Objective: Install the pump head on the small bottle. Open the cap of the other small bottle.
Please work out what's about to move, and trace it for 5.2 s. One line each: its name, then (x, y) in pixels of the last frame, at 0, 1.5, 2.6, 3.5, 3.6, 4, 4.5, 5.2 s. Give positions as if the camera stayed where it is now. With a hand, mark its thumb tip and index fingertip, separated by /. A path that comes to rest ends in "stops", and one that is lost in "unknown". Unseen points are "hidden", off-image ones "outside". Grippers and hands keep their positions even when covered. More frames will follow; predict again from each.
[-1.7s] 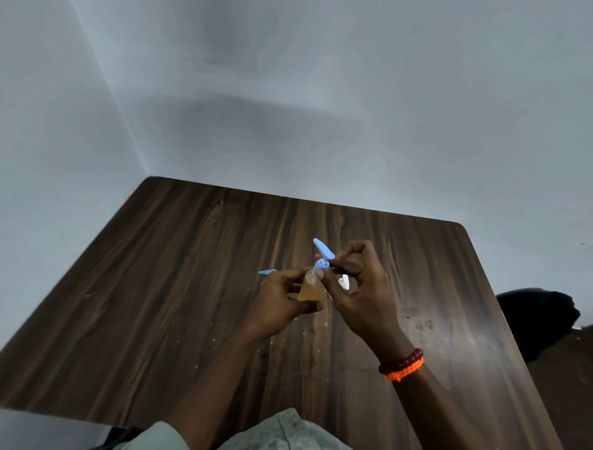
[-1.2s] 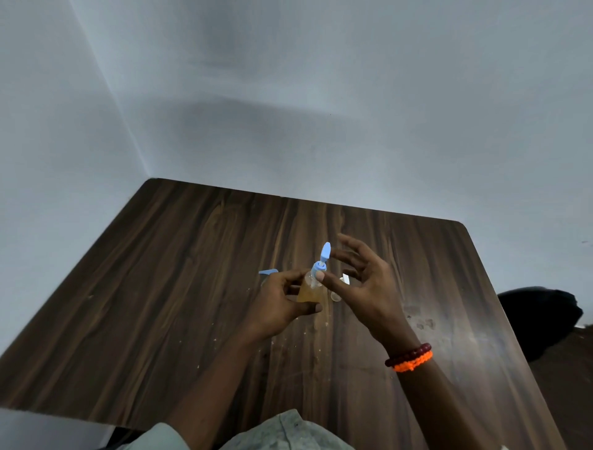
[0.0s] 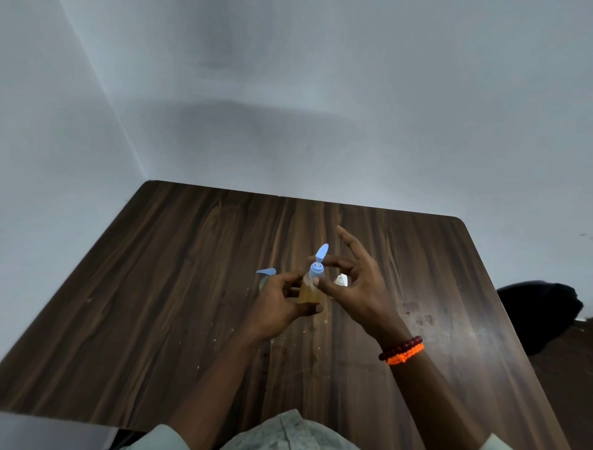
small bottle of amber liquid: (310, 291) (309, 303) (308, 297) stops
blue pump head: (319, 261) (307, 288) (310, 281) stops
small clear bottle: (334, 286) (334, 286) (347, 279) (303, 322) (302, 325) (304, 341) (314, 350) (336, 344)
white pump head: (342, 280) (342, 280) (353, 272) (311, 286) (309, 287) (309, 295) (321, 300) (336, 303)
left hand: (320, 307)/(319, 275) (316, 316)/(308, 294) (317, 327)/(305, 313) (323, 296)/(317, 288) (323, 297)/(315, 289) (318, 304)/(320, 296) (323, 302)/(335, 298) (335, 294)/(330, 275)
right hand: (310, 280)/(337, 230) (368, 293)/(376, 275) (339, 290)/(344, 287) (304, 311)/(305, 299) (304, 312)/(304, 302) (305, 319)/(303, 312) (313, 327)/(309, 322) (324, 332)/(329, 326)

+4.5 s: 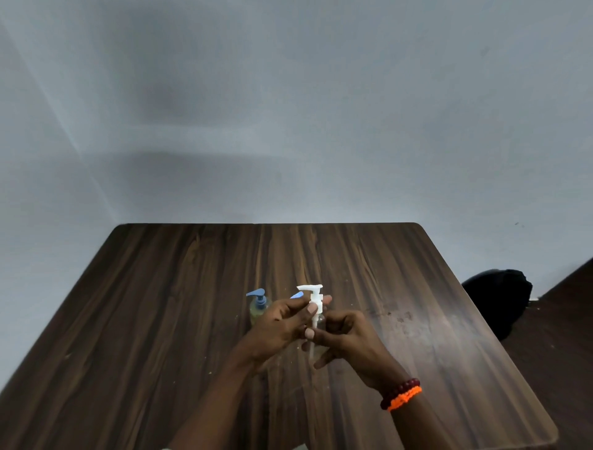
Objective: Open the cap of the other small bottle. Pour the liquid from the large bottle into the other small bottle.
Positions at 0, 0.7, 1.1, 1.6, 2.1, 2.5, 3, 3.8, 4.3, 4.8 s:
small clear bottle: (317, 341) (332, 340) (352, 348) (378, 358) (347, 348) (268, 330) (213, 342) (225, 312) (235, 302) (232, 302)
white pump head: (316, 297) (328, 300) (317, 274) (329, 332) (307, 331) stops
large greenish bottle with blue pump: (258, 311) (258, 311) (258, 311) (258, 311) (258, 311) (258, 311) (257, 313) (254, 334) (272, 343) (268, 345)
left hand: (315, 307)/(324, 303) (324, 299)/(316, 284) (320, 274)/(310, 267) (333, 345)/(312, 320) (337, 316)/(336, 329) (274, 338)/(276, 330) (225, 339)/(223, 333) (238, 327)/(238, 305) (254, 315)/(254, 292) (253, 313)/(252, 292)
right hand: (309, 331)/(305, 328) (320, 336)/(323, 331) (338, 356)/(343, 351) (362, 368)/(369, 365) (335, 359)/(342, 348) (265, 351)/(281, 316) (253, 322)/(261, 302) (237, 335)/(264, 277) (246, 344)/(269, 287) (243, 344)/(263, 289)

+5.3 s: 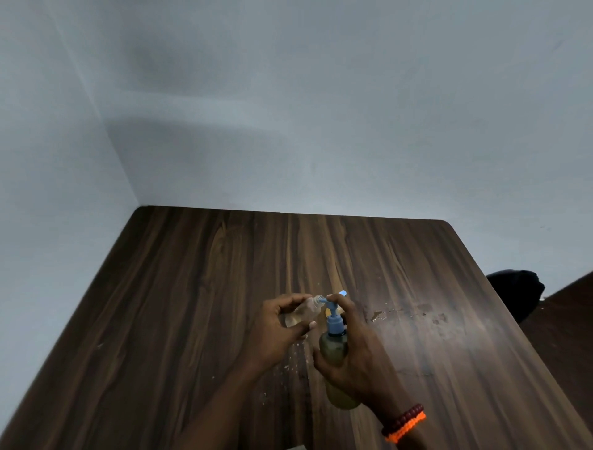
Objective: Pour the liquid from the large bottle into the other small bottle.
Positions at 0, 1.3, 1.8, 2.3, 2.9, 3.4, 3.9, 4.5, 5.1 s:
small clear bottle: (303, 312) (296, 315) (297, 316) (297, 316) (296, 322) (297, 321) (297, 320) (298, 328) (297, 325)
large greenish bottle with blue pump: (338, 358) (331, 354) (333, 355) (333, 358) (333, 363) (334, 364) (333, 364) (335, 368) (334, 370)
left hand: (314, 321)/(312, 299) (309, 314)/(309, 302) (311, 317)/(311, 304) (309, 318)/(310, 304) (310, 324)/(311, 311) (310, 322)/(311, 311) (310, 323)/(309, 310) (311, 328)/(312, 316) (310, 331)/(310, 317)
right hand: (309, 356)/(328, 300) (303, 346)/(315, 300) (303, 348)/(318, 299) (305, 352)/(318, 299) (304, 355)/(319, 308) (305, 357)/(319, 307) (306, 358)/(320, 308) (306, 358)/(319, 313) (304, 362)/(319, 315)

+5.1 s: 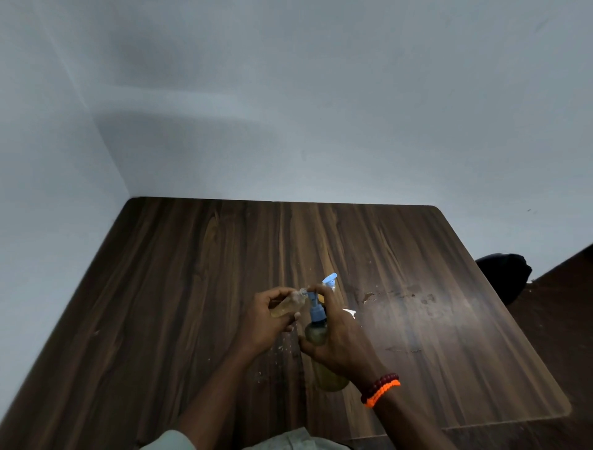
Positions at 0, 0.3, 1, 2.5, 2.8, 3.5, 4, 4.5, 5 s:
small clear bottle: (288, 304) (288, 304) (289, 303) (290, 309) (290, 312) (290, 313) (292, 310) (295, 308) (315, 301)
large greenish bottle with blue pump: (323, 344) (322, 344) (324, 344) (327, 351) (327, 351) (328, 353) (328, 352) (332, 348) (350, 331)
left hand: (300, 310)/(300, 296) (300, 304)/(300, 294) (301, 304)/(302, 294) (302, 309)/(303, 299) (302, 314)/(304, 302) (303, 317)/(304, 303) (304, 315)/(304, 301) (306, 316)/(307, 298) (325, 313)/(324, 293)
right hand: (294, 338)/(308, 293) (294, 339)/(308, 288) (296, 336)/(308, 287) (297, 339)/(309, 292) (299, 339)/(309, 296) (300, 337)/(312, 299) (300, 338)/(311, 292) (302, 337)/(315, 293) (325, 336)/(333, 289)

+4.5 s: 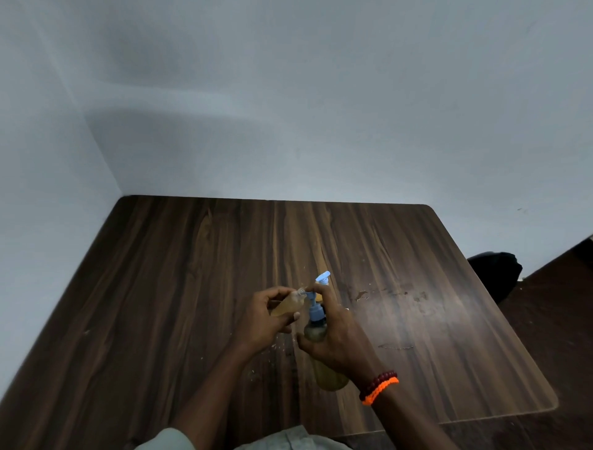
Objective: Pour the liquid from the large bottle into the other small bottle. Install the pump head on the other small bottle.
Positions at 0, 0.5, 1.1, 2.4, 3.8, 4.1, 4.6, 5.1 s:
small clear bottle: (287, 305) (308, 299) (302, 298) (287, 317) (340, 312) (342, 311) (345, 309) (348, 306)
white pump head: (346, 310) (346, 310) (346, 310) (346, 310) (383, 271) (373, 279) (364, 291) (366, 288)
large greenish bottle with blue pump: (322, 344) (335, 334) (355, 281) (294, 283) stops
left hand: (299, 313)/(299, 295) (317, 310)/(317, 290) (311, 309)/(305, 290) (296, 327)/(291, 308) (346, 322)/(345, 299) (351, 320)/(348, 294) (357, 317)/(354, 287) (357, 316)/(356, 286)
right hand: (295, 335)/(307, 291) (317, 333)/(326, 286) (342, 283)/(347, 257) (301, 283)/(296, 259) (378, 281)/(387, 262) (366, 290)/(372, 271) (359, 298)/(367, 281) (363, 295)/(360, 281)

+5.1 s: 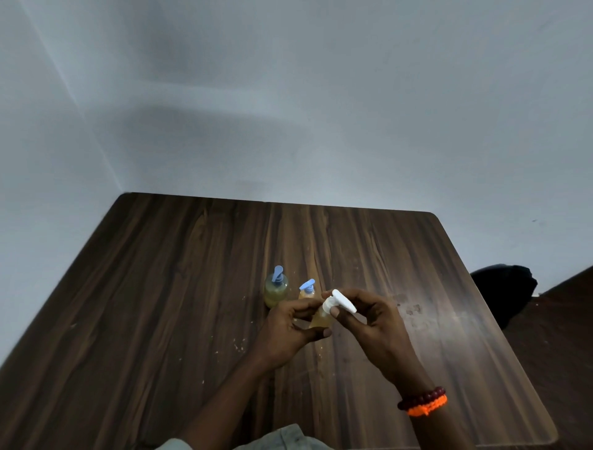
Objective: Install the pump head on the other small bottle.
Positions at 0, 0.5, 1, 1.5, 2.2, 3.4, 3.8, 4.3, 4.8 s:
small clear bottle: (321, 318) (320, 319) (326, 329) (326, 325) (330, 318) (340, 296) (338, 295) stops
white pump head: (335, 302) (336, 303) (340, 312) (336, 305) (339, 296) (349, 288) (344, 286) stops
left hand: (329, 330)/(330, 298) (330, 329)/(333, 298) (332, 337)/(339, 313) (334, 333)/(337, 303) (342, 326)/(342, 302) (304, 338)/(289, 324) (300, 336)/(284, 321) (291, 300)/(258, 281) (281, 292)/(262, 282)
right hand: (332, 309)/(330, 294) (328, 310)/(328, 304) (336, 319)/(330, 313) (331, 315)/(333, 295) (331, 307)/(338, 306) (343, 295)/(343, 295) (339, 291)/(338, 294) stops

